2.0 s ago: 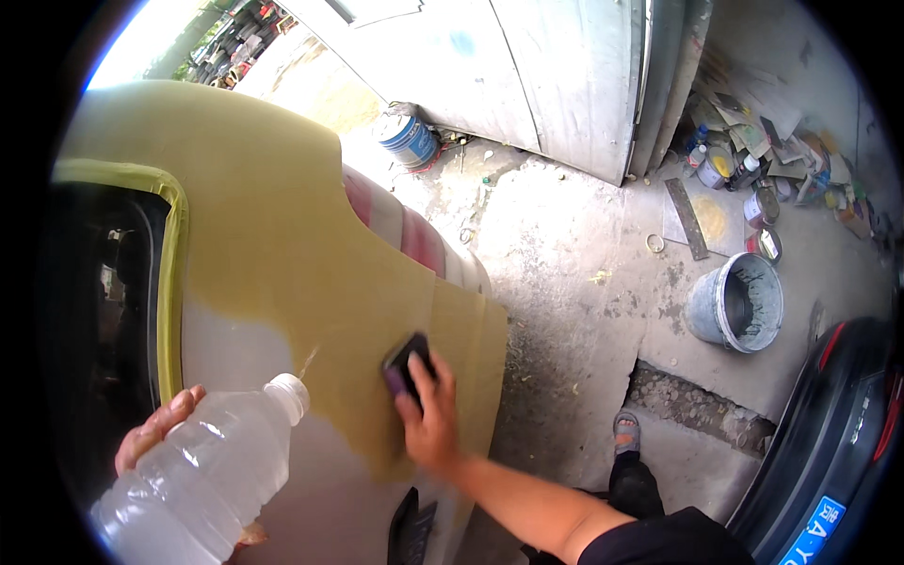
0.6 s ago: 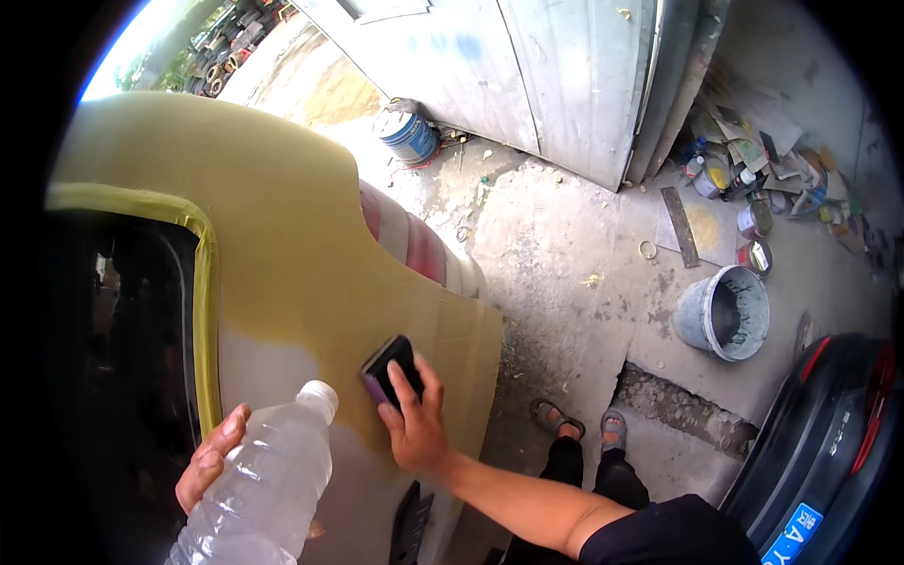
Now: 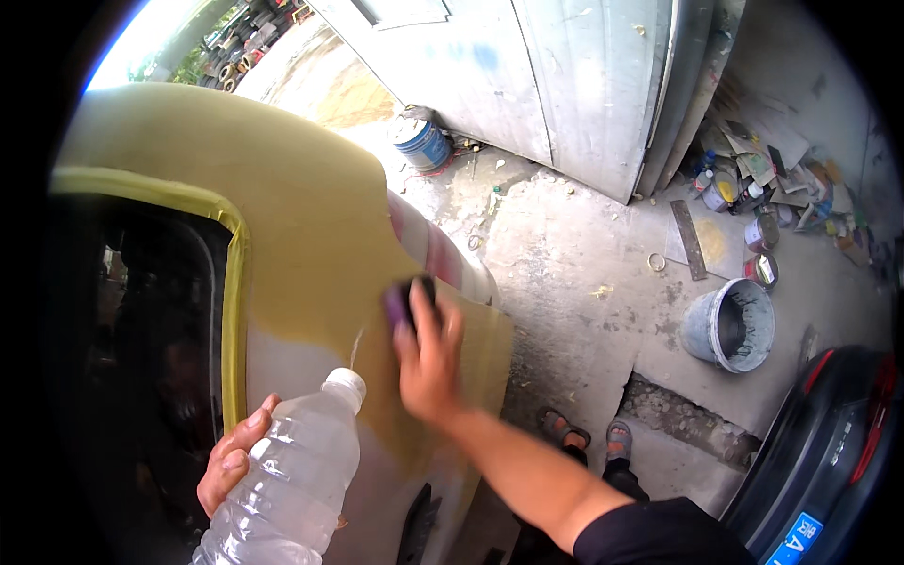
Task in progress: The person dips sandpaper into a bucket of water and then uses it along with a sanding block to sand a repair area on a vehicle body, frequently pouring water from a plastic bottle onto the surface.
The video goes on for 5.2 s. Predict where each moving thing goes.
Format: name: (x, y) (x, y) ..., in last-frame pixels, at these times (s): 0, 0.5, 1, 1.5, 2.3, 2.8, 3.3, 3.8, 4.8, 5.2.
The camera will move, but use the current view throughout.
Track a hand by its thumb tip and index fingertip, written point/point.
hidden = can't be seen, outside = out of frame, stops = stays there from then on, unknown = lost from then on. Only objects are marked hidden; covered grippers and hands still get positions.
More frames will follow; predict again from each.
clear plastic water bottle: (287, 483) (286, 488) (281, 485) (252, 487) (240, 481) (238, 490) (248, 483) (260, 480) (268, 484) (273, 474)
black sanding block with purple sandpaper: (411, 307) (409, 273) (395, 221) (377, 195) (383, 405) (384, 395) (391, 380) (400, 374) (413, 304) (417, 317)
left hand: (329, 512)/(238, 447) (339, 507)/(243, 450) (352, 512)/(231, 449) (339, 507)/(199, 434) (317, 514)/(197, 409) (318, 514)/(191, 418) (327, 505)/(202, 418) (328, 507)/(217, 415) (361, 519)/(230, 441) (267, 501)/(223, 432)
right hand: (400, 332)/(416, 289) (393, 295)/(412, 253) (382, 245)/(401, 203) (362, 228)/(380, 174) (378, 427)/(374, 394) (379, 428)/(379, 392) (383, 398)/(388, 358) (390, 401)/(398, 362) (403, 329)/(418, 287) (411, 333)/(427, 292)

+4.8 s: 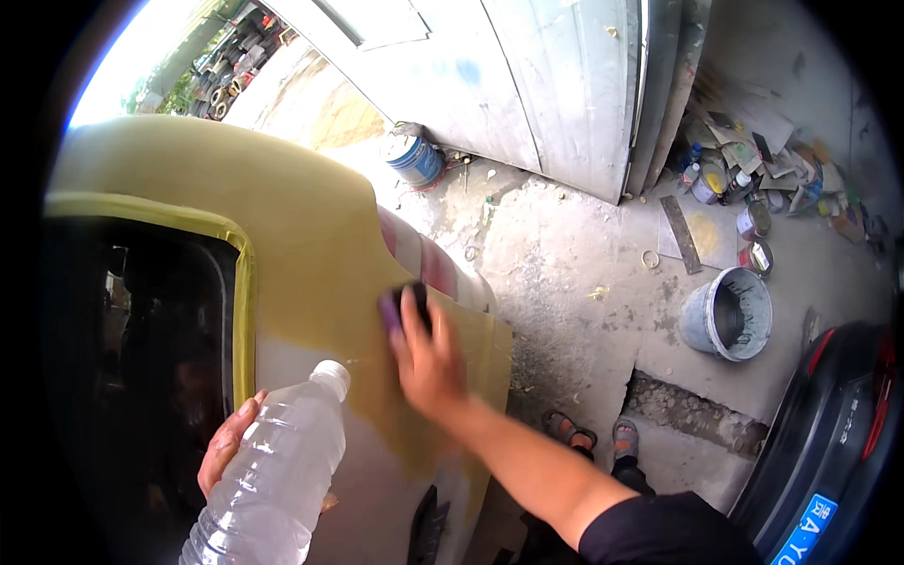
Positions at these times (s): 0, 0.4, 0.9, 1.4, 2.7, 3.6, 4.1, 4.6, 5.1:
clear plastic water bottle: (273, 476) (277, 470) (283, 467) (282, 467) (297, 462) (294, 465) (288, 464) (280, 465) hidden
black sanding block with purple sandpaper: (404, 312) (409, 324) (423, 292) (445, 260) (437, 264) (455, 273) (454, 272) (441, 297) (440, 323)
left hand: (361, 510)/(238, 434) (272, 496)/(231, 432) (322, 486)/(240, 437) (238, 477)/(234, 411) (355, 532)/(241, 439) (339, 535)/(228, 446) (332, 532)/(223, 444) (315, 526)/(208, 440) unknown
right hand: (395, 336)/(407, 296) (403, 340)/(416, 300) (417, 315)/(433, 279) (427, 289)/(442, 259) (420, 294)/(435, 259) (440, 297)/(455, 270) (442, 297)/(457, 268) (437, 316)/(451, 283) (432, 339)/(446, 305)

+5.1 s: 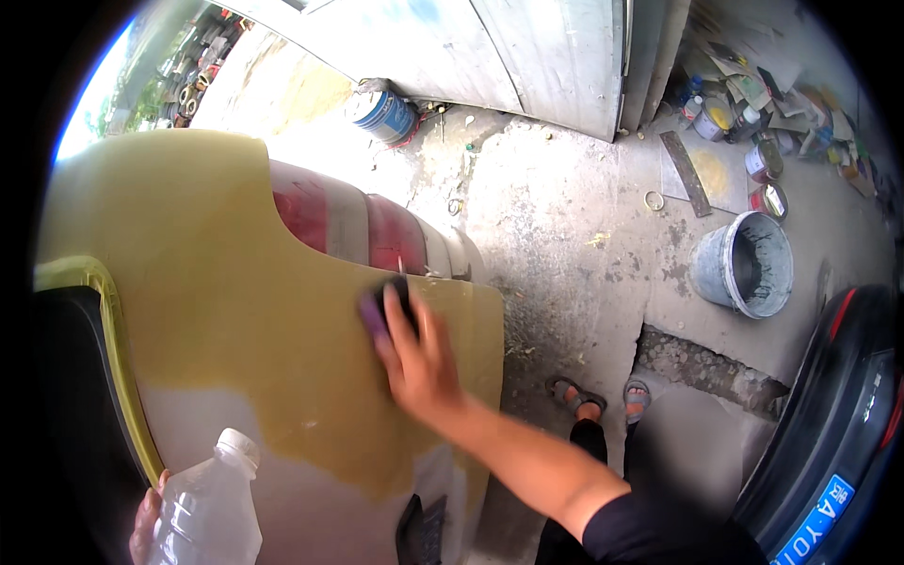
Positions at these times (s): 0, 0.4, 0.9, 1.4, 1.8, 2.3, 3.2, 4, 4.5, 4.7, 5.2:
black sanding block with purple sandpaper: (388, 311) (387, 265) (382, 325) (381, 369) (355, 284) (349, 293) (394, 242) (397, 375) (395, 316) (402, 289) (386, 353)
right hand: (382, 332)/(392, 287) (378, 310)/(390, 263) (377, 345)/(384, 299) (374, 386)/(374, 346) (354, 329)/(349, 283) (353, 329)/(348, 287) (387, 279)/(400, 238) (394, 387)/(402, 348) (392, 335)/(404, 295) (397, 310)/(410, 272) (380, 368)/(387, 325)

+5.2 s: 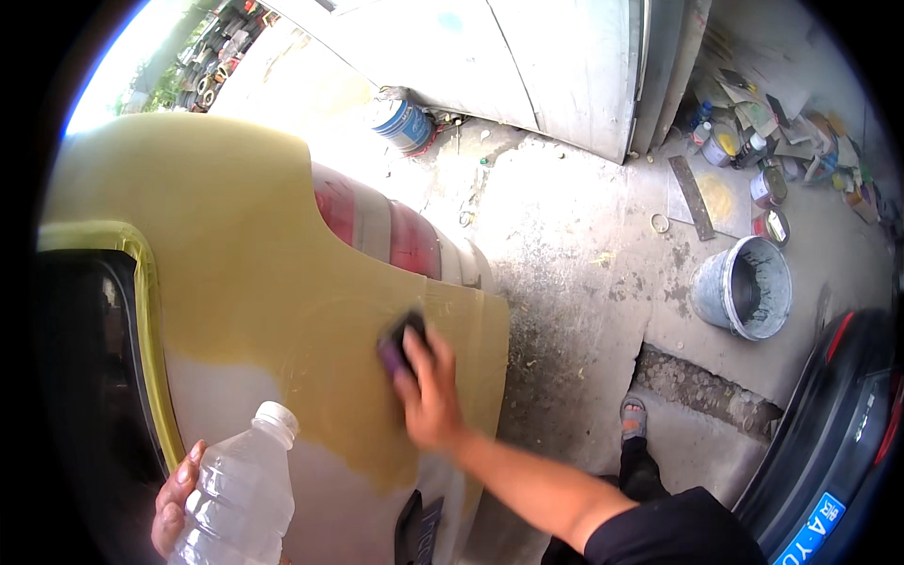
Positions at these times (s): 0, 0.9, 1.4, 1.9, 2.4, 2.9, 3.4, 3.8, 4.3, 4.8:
clear plastic water bottle: (237, 499) (239, 503) (238, 504) (235, 505) (210, 511) (211, 522) (221, 514) (220, 519) stops
black sanding block with purple sandpaper: (404, 347) (390, 308) (374, 339) (346, 345) (326, 359) (315, 358) (325, 357) (295, 243) (311, 226) (325, 278)
left hand: (281, 545)/(174, 487) (281, 554)/(163, 500) (295, 564)/(177, 516) (246, 544)/(173, 464) (296, 547)/(152, 504) (301, 532)/(161, 500) (262, 526)/(170, 498) (231, 520)/(180, 493) (231, 526)/(176, 494) (266, 540)/(164, 503)
right hand: (397, 362)/(407, 321) (391, 336)/(395, 295) (374, 363)/(368, 323) (345, 371)/(329, 331) (325, 386)/(309, 344) (326, 372)/(308, 331) (322, 378)/(307, 334) (299, 285)/(294, 229) (312, 268)/(316, 212) (322, 310)/(326, 255)

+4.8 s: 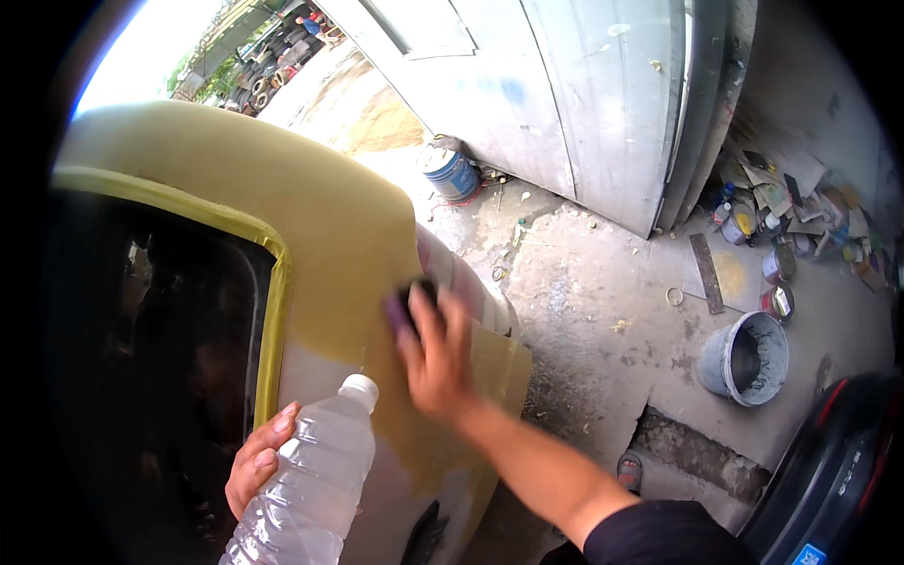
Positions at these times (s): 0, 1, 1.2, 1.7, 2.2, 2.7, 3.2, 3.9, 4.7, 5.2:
clear plastic water bottle: (311, 480) (309, 483) (311, 481) (309, 485) (320, 478) (296, 477) (279, 493) (285, 494) (294, 483) (287, 484)
black sanding block with purple sandpaper: (412, 309) (427, 388) (440, 312) (459, 285) (433, 266) (404, 239) (412, 243) (423, 432) (470, 303) (460, 324)
left hand: (345, 502)/(272, 457) (333, 506)/(265, 449) (358, 513)/(273, 460) (347, 514)/(270, 464) (313, 491)/(274, 449) (294, 499)/(212, 401) (350, 524)/(242, 442) (351, 537)/(261, 439) (346, 539)/(252, 434) (325, 529)/(238, 433)
right hand: (403, 334)/(417, 292) (418, 398)/(431, 362) (438, 336)/(453, 302) (448, 313)/(466, 283) (422, 308)/(435, 267) (393, 280)/(405, 235) (398, 286)/(413, 244) (413, 440)/(423, 410) (450, 340)/(466, 309) (450, 351)/(465, 321)

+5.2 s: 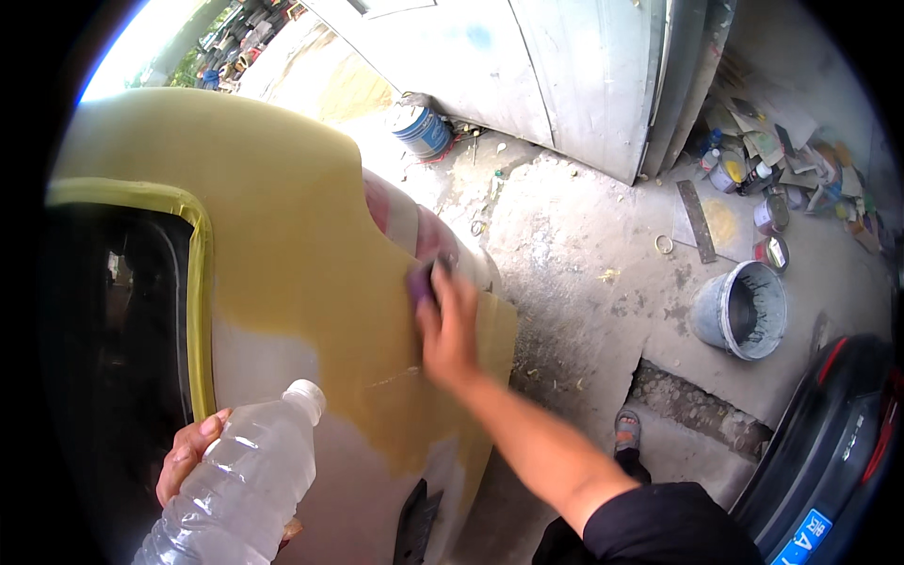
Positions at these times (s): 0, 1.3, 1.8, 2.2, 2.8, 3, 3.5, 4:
clear plastic water bottle: (240, 487) (392, 528) (434, 496) (497, 495) (522, 525) (514, 531) (508, 549) (507, 564)
black sanding block with purple sandpaper: (429, 282) (499, 488) (493, 475) (529, 483) (545, 520) (539, 531) (525, 547) outside
left hand: (286, 534)/(186, 435) (357, 509)/(387, 496) (357, 465)/(337, 404) (412, 320)/(389, 251) (414, 435)/(424, 394) (419, 389)/(417, 334) (406, 482)/(417, 445) (412, 412)/(406, 362)
right hand: (421, 314)/(434, 278) (510, 476)/(471, 463) (519, 443)/(437, 456) (541, 470)/(468, 467) (549, 511)/(491, 502) (539, 528)/(483, 510) (521, 544)/(474, 533) outside/(477, 548)

